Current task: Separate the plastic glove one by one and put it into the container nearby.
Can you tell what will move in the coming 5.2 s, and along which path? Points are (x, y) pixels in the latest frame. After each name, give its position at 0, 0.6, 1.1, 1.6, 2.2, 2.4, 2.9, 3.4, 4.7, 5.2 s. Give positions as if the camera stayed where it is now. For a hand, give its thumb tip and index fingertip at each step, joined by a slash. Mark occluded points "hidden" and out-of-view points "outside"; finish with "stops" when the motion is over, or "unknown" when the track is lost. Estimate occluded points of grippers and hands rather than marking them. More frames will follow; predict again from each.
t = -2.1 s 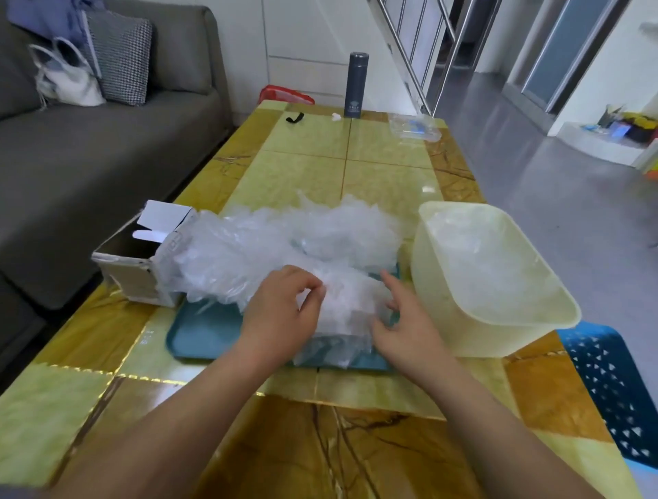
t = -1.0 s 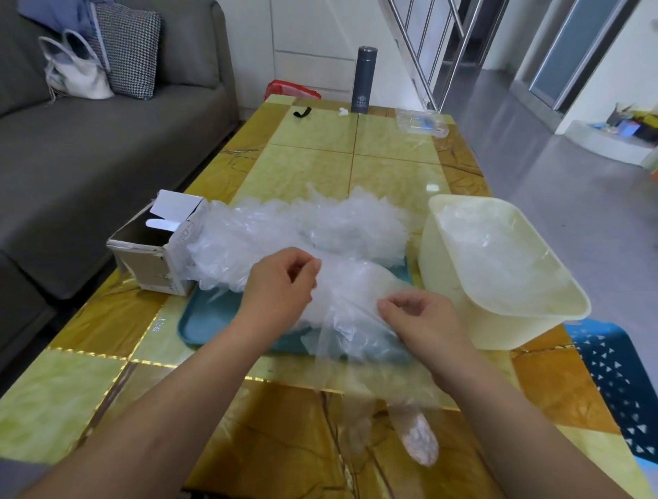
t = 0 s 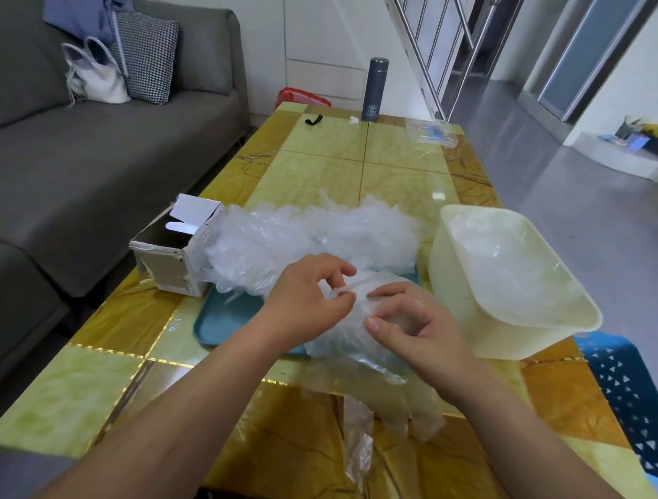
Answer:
clear plastic glove: (375, 386) (378, 379) (370, 356) (362, 359) (374, 354) (366, 355) (369, 360) (441, 313) (499, 263) (511, 266)
left hand: (350, 296)/(339, 299) (341, 287)/(333, 288) (348, 284)/(352, 275) (368, 315)/(356, 323) (348, 315)/(338, 316) (326, 338)/(318, 330) (365, 302)/(350, 281) (425, 252)/(420, 253) (417, 254)/(399, 272) (338, 308)/(342, 297)
right hand: (367, 322)/(370, 324) (373, 314)/(378, 324) (393, 304)/(389, 304) (391, 311)/(381, 306) (401, 297)/(387, 297) (406, 305)/(389, 291) (395, 299)/(379, 302) (469, 285)/(447, 291) (465, 281)/(465, 270) (383, 300)/(373, 269)

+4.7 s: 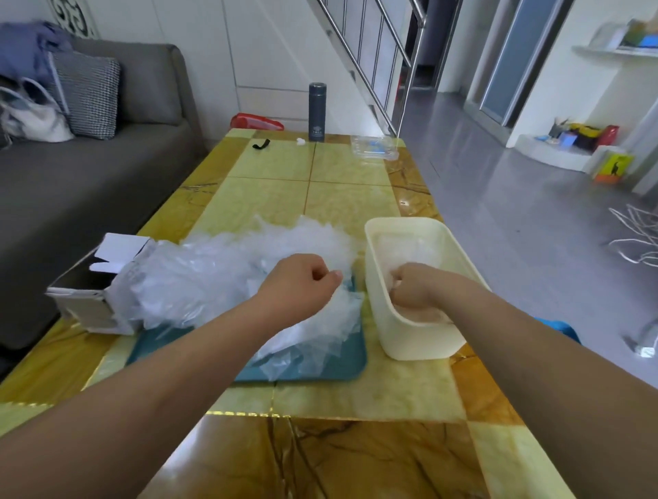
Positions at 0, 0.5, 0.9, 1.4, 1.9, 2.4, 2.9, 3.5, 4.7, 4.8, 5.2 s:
clear plastic glove: hidden hidden (274, 312) (261, 309) (291, 311) (292, 345) (307, 361) (314, 367) (285, 347) (281, 353) (296, 368)
left hand: (335, 270)/(321, 289) (272, 330)/(277, 318) (251, 281)/(251, 286) (262, 286)/(252, 302) (278, 299)/(277, 304) (276, 307)/(283, 317) (285, 312)/(287, 324) (278, 301)/(284, 305) (258, 291)/(266, 293) (264, 297)/(270, 300) (254, 305)/(267, 299)
right hand: (388, 290)/(392, 278) (303, 318)/(295, 289) (293, 333)/(318, 285) (282, 316)/(296, 287) (317, 295)/(303, 296) (315, 303)/(305, 303) (315, 296)/(313, 303) (318, 298)/(310, 308) (327, 299)/(311, 317) (317, 295)/(299, 320) (312, 316)/(302, 322)

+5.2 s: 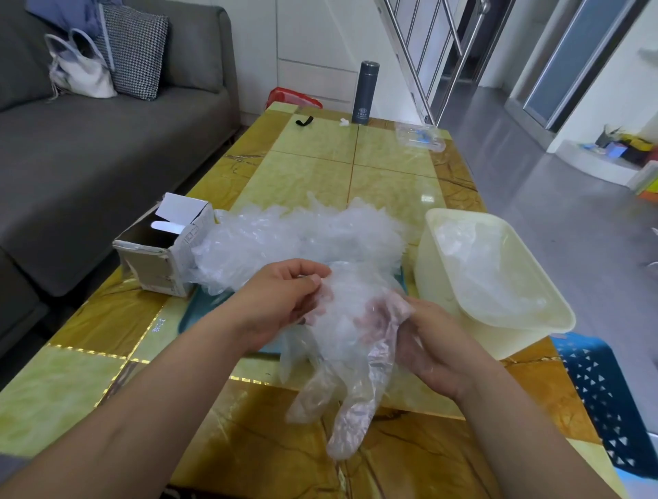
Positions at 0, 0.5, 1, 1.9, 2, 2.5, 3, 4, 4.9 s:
clear plastic glove: (355, 350) (353, 366) (338, 332) (342, 342) (345, 341) (359, 338) (370, 342) (485, 249) (479, 278)
left hand: (316, 282)/(329, 278) (348, 311)/(344, 296) (330, 300)/(327, 295) (354, 286)/(331, 296) (355, 282)/(333, 295) (350, 283)/(339, 304) (293, 276)/(292, 276) (444, 234)/(440, 254) (362, 288)/(354, 279)
right hand: (377, 300)/(362, 305) (370, 306)/(349, 311) (395, 288)/(365, 301) (371, 300)/(358, 302) (365, 305)/(357, 304) (387, 286)/(379, 306) (389, 294)/(380, 286) (511, 244)/(511, 246) (475, 256)/(463, 224)

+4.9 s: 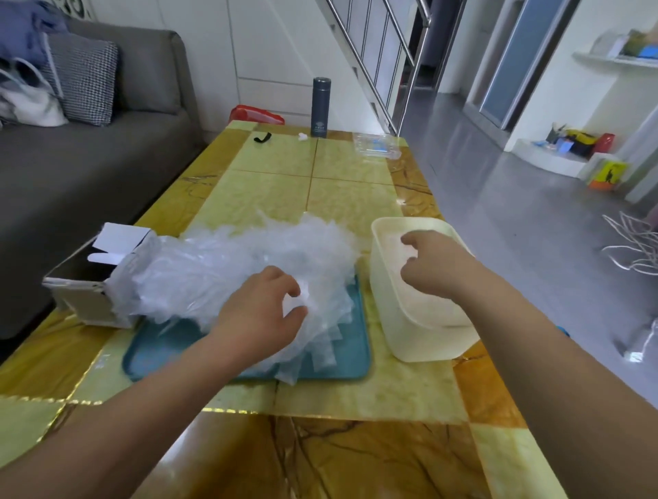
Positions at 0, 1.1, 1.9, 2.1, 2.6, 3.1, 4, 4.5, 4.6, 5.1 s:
clear plastic glove: hidden hidden (283, 313) (279, 313) (324, 374) (330, 408) (321, 396) (299, 355) (295, 355) (282, 360)
left hand: (308, 304)/(301, 295) (304, 334)/(306, 313) (270, 275)/(278, 279) (268, 280)/(279, 272) (281, 306)/(284, 313) (291, 322)/(301, 303) (252, 277)/(260, 285) (277, 277)/(270, 282) (268, 278)/(252, 291) (241, 274)/(250, 272)
right hand: (412, 263)/(402, 232) (322, 339)/(314, 312) (328, 288)/(320, 273) (302, 291)/(328, 268) (318, 322)/(320, 330) (325, 325)/(335, 342) (325, 321)/(340, 346) (338, 304)/(328, 315) (338, 296)/(333, 320) (287, 318)/(286, 329)

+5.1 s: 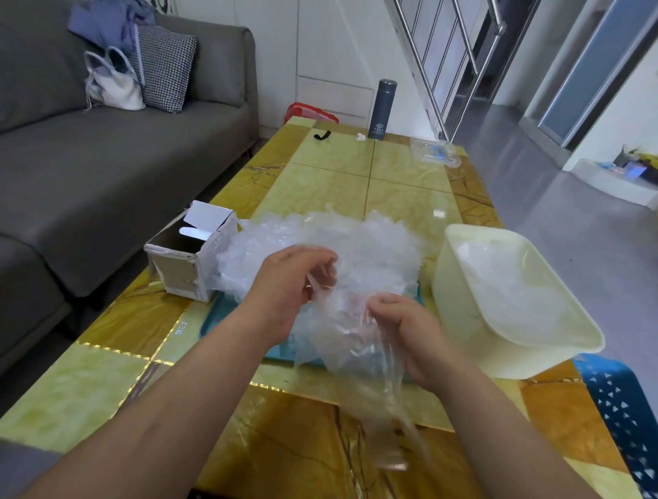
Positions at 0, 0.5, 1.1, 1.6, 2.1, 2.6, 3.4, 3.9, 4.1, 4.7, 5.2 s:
clear plastic glove: (360, 350) (349, 328) (365, 356) (362, 354) (373, 348) (360, 361) (385, 329) (498, 279) (525, 266) (517, 266) (505, 288)
left hand: (329, 260)/(336, 259) (333, 275)/(343, 283) (352, 292)/(357, 301) (348, 299)/(351, 302) (325, 335)/(321, 341) (352, 335)/(359, 304) (354, 297)/(360, 302) (465, 238)/(459, 241) (480, 238)/(479, 246) (473, 235)/(464, 274) (384, 301)/(379, 292)
right hand: (364, 309)/(366, 320) (377, 286)/(368, 287) (367, 305)/(372, 283) (378, 281)/(372, 305) (401, 299)/(395, 298) (387, 318)/(386, 295) (409, 301)/(395, 301) (524, 263)/(517, 265) (554, 247)/(555, 256) (482, 274)/(475, 245) (493, 267)/(474, 240)

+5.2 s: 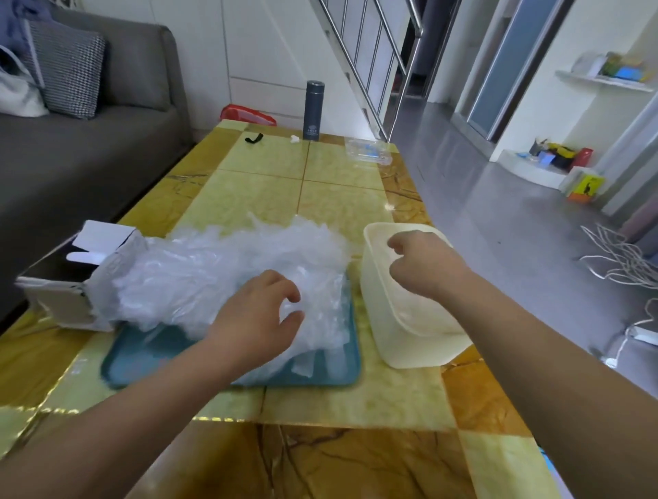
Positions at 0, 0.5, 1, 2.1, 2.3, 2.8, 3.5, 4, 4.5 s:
clear plastic glove: hidden (293, 328) (266, 289) (331, 410) (334, 415) (303, 362) (302, 359) (314, 351) (290, 375)
left hand: (303, 310)/(299, 301) (274, 325)/(282, 317) (265, 283)/(268, 280) (290, 347)/(295, 320) (283, 336)/(288, 330) (272, 289)/(277, 299) (282, 301)/(298, 316) (278, 334)/(279, 335) (253, 336)/(262, 307)
right hand: (403, 264)/(388, 239) (325, 333)/(304, 312) (323, 296)/(327, 284) (319, 345)/(321, 355) (321, 345)/(322, 353) (329, 320)/(325, 333) (321, 316)/(312, 321) (336, 302)/(328, 304) (295, 341)/(288, 339)

